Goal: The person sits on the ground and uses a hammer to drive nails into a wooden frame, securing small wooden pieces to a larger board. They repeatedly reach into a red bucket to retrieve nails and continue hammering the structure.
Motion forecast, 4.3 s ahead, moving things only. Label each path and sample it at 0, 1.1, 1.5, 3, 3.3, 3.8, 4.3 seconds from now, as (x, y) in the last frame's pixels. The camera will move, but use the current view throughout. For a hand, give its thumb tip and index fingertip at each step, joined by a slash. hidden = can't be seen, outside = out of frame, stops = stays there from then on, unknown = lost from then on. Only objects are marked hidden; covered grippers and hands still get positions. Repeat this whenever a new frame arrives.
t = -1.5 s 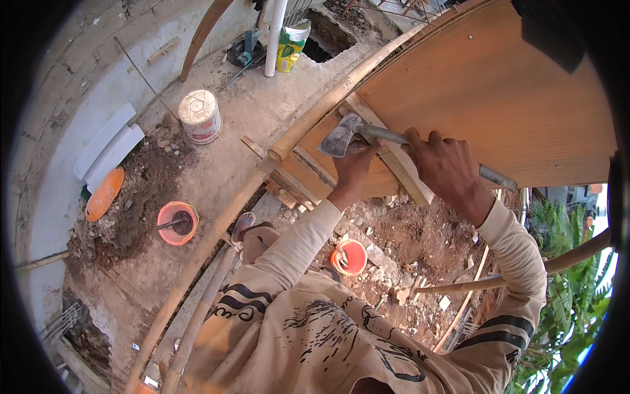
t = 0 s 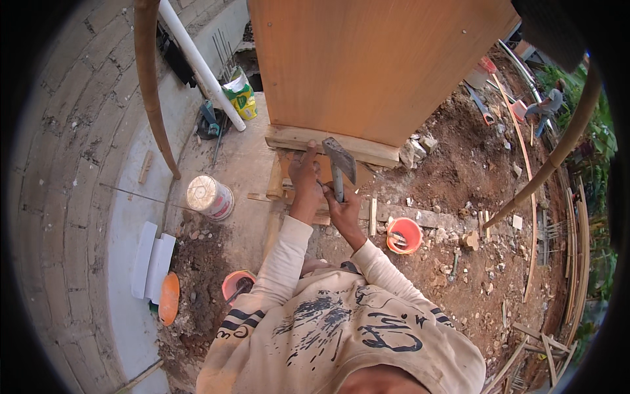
hatchet with metal handle: (338, 172) (321, 160) (333, 170) (302, 170) (302, 176) (323, 175) (333, 148)
left hand: (312, 142)/(308, 149) (302, 142)/(301, 152) (301, 142)/(303, 152) (271, 181)/(265, 179) (286, 232)/(291, 231) (324, 186)/(318, 175) (314, 171)/(316, 165)
right hand: (325, 188)/(327, 187) (320, 190)/(323, 187) (329, 207)/(332, 199) (325, 183)/(319, 165) (331, 183)/(322, 165) (335, 180)/(328, 172) (335, 168)/(331, 161)

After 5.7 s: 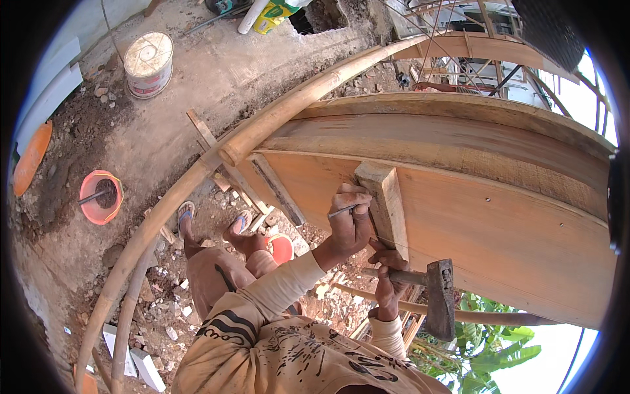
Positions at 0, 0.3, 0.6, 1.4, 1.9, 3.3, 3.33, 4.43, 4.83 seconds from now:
hatchet with metal handle: (421, 282) (416, 273) (395, 243) (438, 242) (408, 276) (380, 190) (380, 189) (364, 186) (404, 244)
steel nail: (342, 210) (342, 206) (347, 195) (362, 174) (357, 171) hidden hidden hidden hidden
left hand: (363, 206)/(361, 198) (364, 204)/(363, 192) (363, 191)/(365, 179) (374, 182)/(377, 176) (371, 182)/(373, 174) (377, 176)/(381, 157) (377, 173)/(380, 155) (392, 217)/(372, 200) (402, 212)/(371, 195)
right hand: (381, 267)/(380, 258) (376, 271)/(375, 262) (375, 280)/(377, 275) (451, 293)/(457, 281) (450, 303)/(465, 300) (401, 236)/(425, 230) (401, 236)/(425, 229) (399, 229)/(421, 221) (430, 286)/(444, 277)

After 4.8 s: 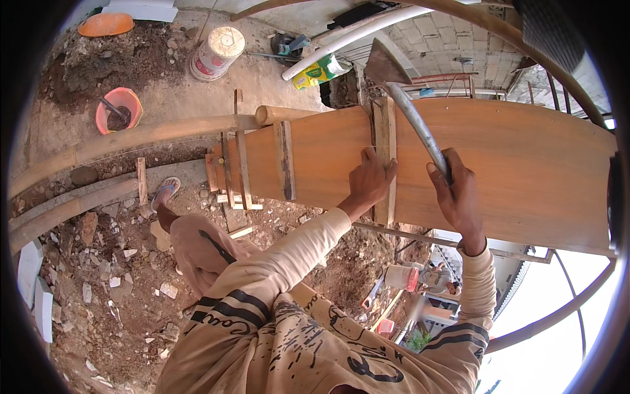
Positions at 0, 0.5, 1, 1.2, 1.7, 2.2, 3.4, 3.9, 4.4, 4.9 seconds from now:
hatchet with metal handle: (405, 103) (404, 109) (405, 109) (400, 107) (389, 113) (388, 110) (456, 151) (476, 189) (477, 187) (482, 199)
steel nail: (375, 147) (375, 142) (363, 145) (359, 143) (355, 147) (355, 146) hidden hidden hidden hidden
left hand: (395, 161)/(371, 153) (396, 158)/(368, 148) (388, 160)/(361, 151) (385, 160)/(358, 147) (382, 162)/(352, 146) (381, 162)/(352, 143) (378, 165)/(345, 146) (378, 170)/(345, 156) (374, 174)/(343, 156) (374, 173)/(344, 158)
right hand: (428, 165)/(438, 162) (438, 160)/(445, 164) (441, 160)/(447, 165) (441, 155)/(449, 160) (433, 164)/(441, 171) (441, 154)/(448, 156) (451, 212)/(441, 217) (448, 218)/(428, 222) (447, 211)/(425, 215) (447, 216)/(428, 211)

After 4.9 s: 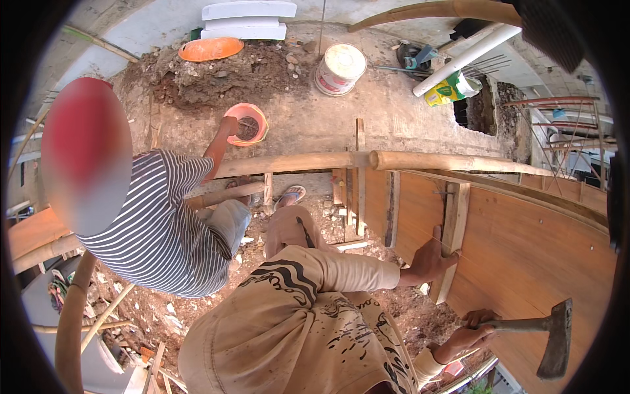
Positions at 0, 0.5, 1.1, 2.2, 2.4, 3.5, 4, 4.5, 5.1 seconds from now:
hatchet with metal handle: (537, 326) (537, 318) (494, 223) (442, 155) (447, 205) (406, 141) (546, 336) (506, 268) (430, 213)
steel nail: hidden hidden (441, 229) (447, 219) (452, 222) hidden hidden hidden hidden
left hand: (458, 255)/(438, 228) (457, 252)/(442, 231) (461, 253)/(449, 229) (467, 247)/(451, 221) (469, 250)/(454, 224) (467, 242)/(452, 213) (469, 240)/(455, 210) (468, 245)/(454, 215) (468, 248)/(454, 217)
right hand: (494, 331)/(486, 313) (491, 325)/(483, 313) (513, 296)/(520, 300) (487, 256)/(509, 251) (490, 257)/(507, 261) (469, 263)/(494, 263) (457, 297)/(488, 296) (460, 298)/(486, 294) (467, 260)/(493, 261)

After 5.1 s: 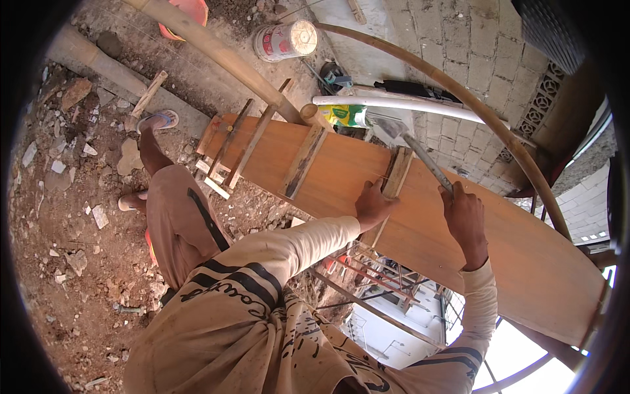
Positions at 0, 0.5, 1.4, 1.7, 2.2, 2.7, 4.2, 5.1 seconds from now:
hatchet with metal handle: (414, 148) (467, 105) (559, 146) (434, 137) (525, 106) (566, 210) (419, 154) (461, 113)
right hand: (447, 182)/(459, 189) (469, 182)/(471, 191) (508, 188)/(494, 199) (452, 189)/(458, 204) (500, 184)/(488, 201) (511, 206)/(491, 209) (448, 196)/(455, 211) (481, 184)/(480, 200)

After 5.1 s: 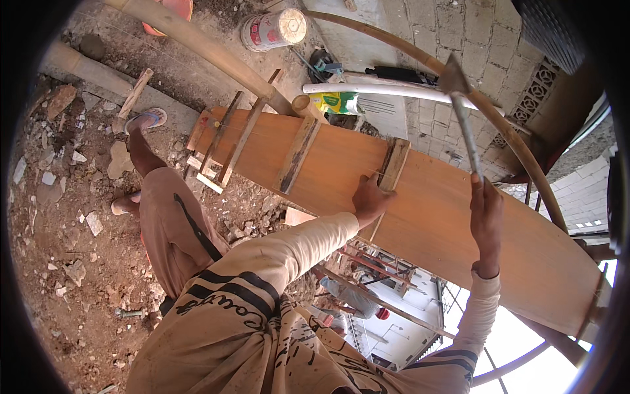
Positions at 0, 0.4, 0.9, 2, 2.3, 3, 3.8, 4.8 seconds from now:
hatchet with metal handle: (461, 111) (439, 136) (500, 102) (412, 165) (410, 163) (316, 203) (327, 195) (295, 220)
steel nail: hidden hidden hidden hidden hidden hidden (326, 196) (363, 208)
left hand: (392, 194)/(378, 171) (391, 192)/(376, 170) (392, 192)/(378, 170) (394, 200)/(375, 177) (395, 200)/(376, 176) (314, 180)/(315, 186) (328, 200)/(325, 198) (364, 206)/(361, 206)
right hand: (480, 183)/(478, 198) (459, 187)/(460, 202) (484, 184)/(474, 202) (437, 193)/(443, 204) (431, 203)/(437, 214) (290, 228)/(291, 235) (314, 210)/(307, 210) (279, 230)/(259, 228)

